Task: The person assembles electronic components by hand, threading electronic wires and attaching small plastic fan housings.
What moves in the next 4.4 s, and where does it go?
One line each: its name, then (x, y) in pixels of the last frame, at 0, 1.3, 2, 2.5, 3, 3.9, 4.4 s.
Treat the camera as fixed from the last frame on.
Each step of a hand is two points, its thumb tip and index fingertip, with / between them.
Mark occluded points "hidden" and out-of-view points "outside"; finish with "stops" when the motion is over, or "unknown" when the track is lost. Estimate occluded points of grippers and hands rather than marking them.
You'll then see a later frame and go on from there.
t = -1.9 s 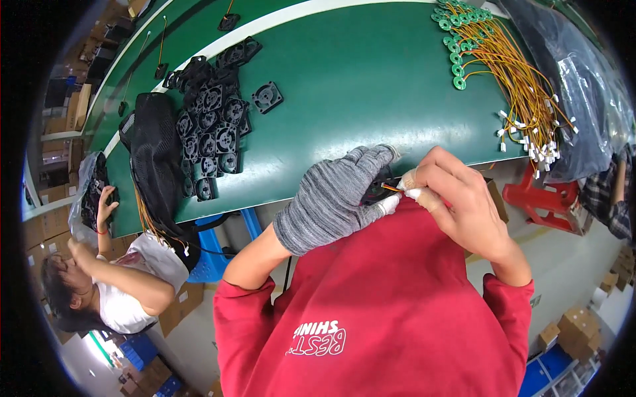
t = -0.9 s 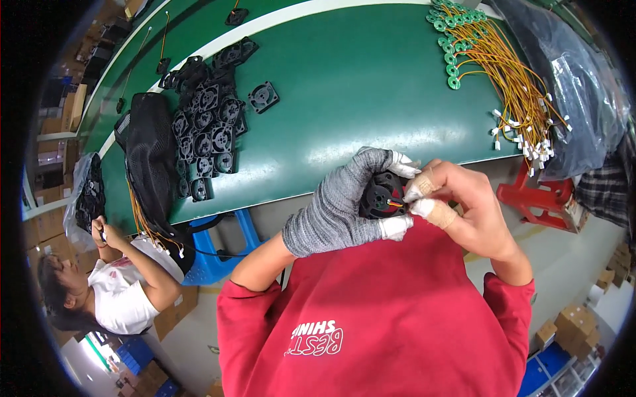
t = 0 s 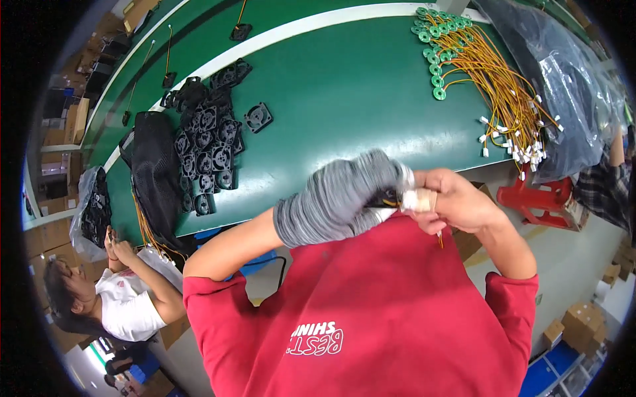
black fan housing with wired stator: (384, 198) (262, 20) (262, 20) (262, 20) (262, 20) hidden hidden
black plastic fan housing: (257, 117) (257, 117) (291, 108) (309, 122) (338, 148) (372, 174) (363, 160)
green stator board with orange wires: hidden hidden (475, 69) (430, 99) (379, 164) (386, 176) (367, 171)
left hand: (390, 212)/(398, 189) (251, 61)/(241, 42) (304, 130)/(286, 91) (291, 122)/(320, 108) (330, 143)/(342, 122) (364, 164)/(382, 144) (353, 153)/(360, 122)
right hand: (408, 202)/(401, 204) (447, 107)/(441, 89) (488, 74)/(481, 66) (441, 117)/(425, 78) (387, 166)/(384, 162) (388, 182)/(384, 171) (377, 174)/(382, 166)

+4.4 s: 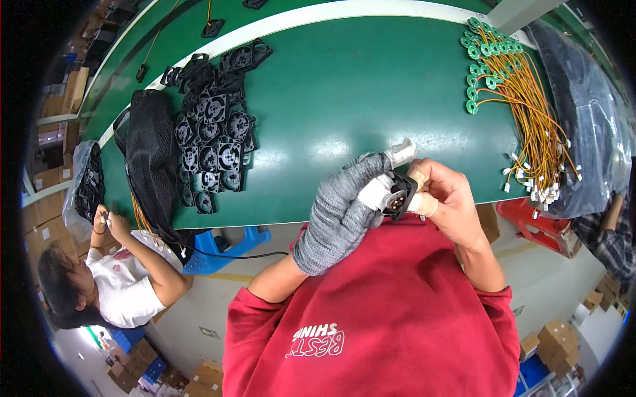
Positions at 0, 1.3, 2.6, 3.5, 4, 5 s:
black plastic fan housing: (399, 197) (383, 195) (371, 201) (380, 214) (388, 215) (405, 201)
green stator board with orange wires: (397, 201) (384, 198) (373, 201) (380, 221) (393, 225) (400, 212)
left hand: (388, 184)/(400, 146) (381, 195)/(387, 168) (384, 216)/(390, 162) (394, 243)/(396, 191) (386, 243)/(395, 193) (394, 220)/(400, 188)
right hand: (406, 204)/(411, 194) (398, 216)/(403, 209) (409, 210)/(408, 200) (411, 221)/(412, 208) (421, 230)/(425, 216) (426, 204)/(421, 203)

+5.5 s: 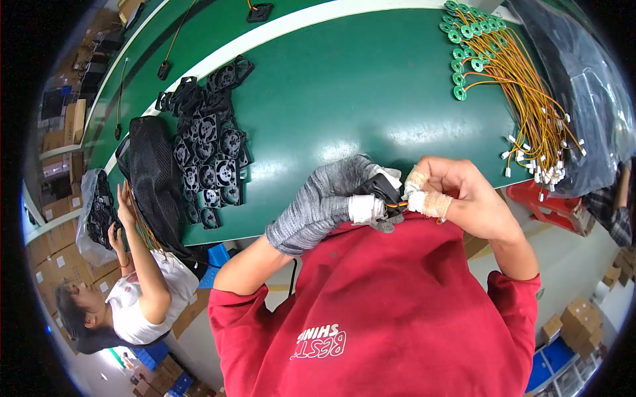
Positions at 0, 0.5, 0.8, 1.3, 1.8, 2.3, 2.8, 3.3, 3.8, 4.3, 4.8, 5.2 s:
black plastic fan housing: (385, 193) (382, 202) (383, 205) (383, 200) (383, 195) (279, 31) (217, 15) (232, 12) stops
green stator board with orange wires: (390, 204) (395, 213) (397, 216) (397, 210) (397, 206) (316, 99) (261, 40) (232, 12) stops
black plastic fan housing: (241, 66) (241, 66) (241, 66) (241, 66) (241, 66) (241, 66) (241, 66) (259, 70) (285, 83) (347, 133) (390, 192) (398, 207)
green stator board with orange wires: hidden hidden hidden hidden hidden hidden hidden hidden (463, 88) (443, 136) (411, 201) (411, 213)
left hand: (377, 208)/(386, 183) (382, 218)/(388, 188) (381, 220)/(389, 190) (397, 241)/(407, 219) (379, 212)/(383, 178) (278, 35)/(290, 23) (233, 15)/(213, 14) (269, 82)/(261, 49) (287, 112)/(278, 61) (355, 159)/(345, 96) (393, 229)/(375, 150) (398, 239)/(401, 166)
right hand: (413, 204)/(415, 200) (419, 217)/(418, 201) (422, 219)/(418, 204) (420, 211)/(428, 197) (421, 200)/(420, 195) (562, 65)/(569, 45) (462, 106)/(448, 81) (473, 97)/(468, 73) (478, 107)/(475, 95) unknown

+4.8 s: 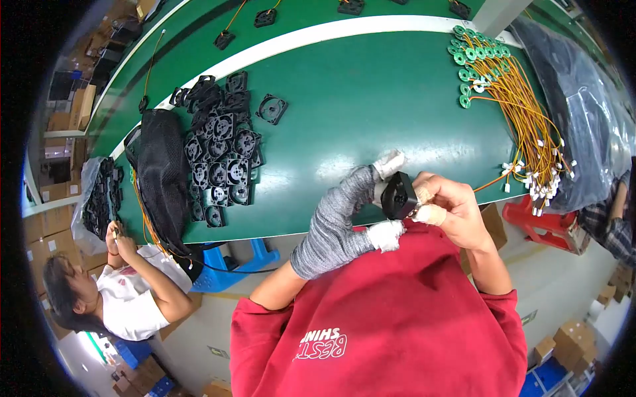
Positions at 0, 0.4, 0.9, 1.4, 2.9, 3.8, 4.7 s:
black plastic fan housing: (399, 196) (405, 210) (410, 215) (409, 220) (398, 204) (400, 202) (387, 213)
green stator board with orange wires: (415, 208) (415, 220) (419, 218) (419, 221) (399, 207) (398, 198) (383, 212)
left hand: (398, 234)/(385, 158) (403, 242)/(407, 175) (407, 248)/(405, 186) (409, 247)/(412, 188) (399, 206)/(400, 176) (399, 230)/(403, 184) (397, 224)/(403, 183)
right hand: (417, 214)/(413, 206) (423, 220)/(425, 208) (427, 222)/(426, 212) (425, 221)/(428, 212) (408, 221)/(415, 217) (424, 202)/(432, 192) (427, 217)/(426, 208)

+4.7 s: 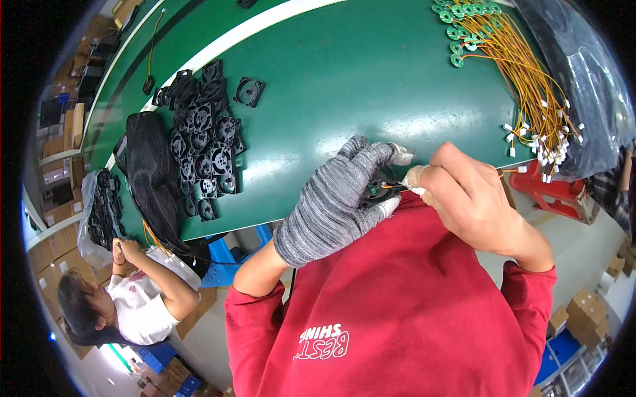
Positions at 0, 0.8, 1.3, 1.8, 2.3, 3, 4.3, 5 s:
black plastic fan housing: (380, 188) (378, 207) (378, 196) (383, 200) (384, 206) (387, 206) stops
green stator board with orange wires: (377, 187) (375, 211) (376, 200) (379, 204) (381, 207) (384, 210) (384, 214) (385, 215)
left hand: (394, 198)/(396, 153) (403, 234)/(406, 178) (403, 235)/(403, 152) (408, 225)/(405, 168) (408, 225)/(404, 177) (414, 243)/(412, 179) (411, 246)/(412, 185) (413, 250)/(410, 180)
right hand: (426, 189)/(424, 179) (414, 218)/(416, 207) (417, 209)/(424, 195) (419, 211)/(428, 196) (421, 212)/(427, 204) (424, 223)/(432, 209) (425, 223)/(430, 208) (424, 223)/(424, 206)

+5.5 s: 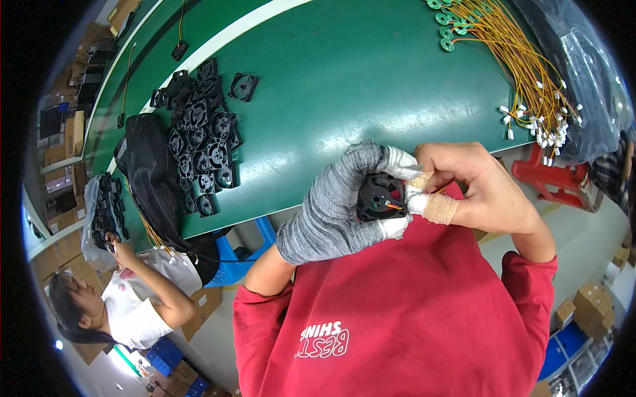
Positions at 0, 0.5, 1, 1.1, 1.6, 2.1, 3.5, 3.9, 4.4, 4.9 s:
black plastic fan housing: (381, 198) (377, 202) (378, 194) (378, 192) (379, 184) (378, 157) (375, 111) (367, 111) (368, 118) (373, 119)
green stator board with orange wires: (379, 202) (375, 206) (376, 199) (376, 197) (376, 190) (374, 162) (375, 119) (367, 117) (367, 127) (370, 119)
left hand: (405, 240)/(404, 170) (407, 235)/(402, 178) (398, 228)/(413, 209) (398, 218)/(407, 207) (403, 217)/(391, 154) (401, 191)/(387, 127) (403, 156)/(396, 83) (400, 146)/(382, 82) (397, 153)/(378, 91) (400, 143)/(382, 95)
right hand: (420, 205)/(426, 191) (418, 210)/(412, 196) (421, 217)/(424, 199) (426, 222)/(424, 206) (415, 189)/(408, 191) (419, 169)/(414, 165) (417, 155)/(423, 144) (413, 130)/(421, 105) (414, 141)/(410, 130) (420, 129)/(415, 118)

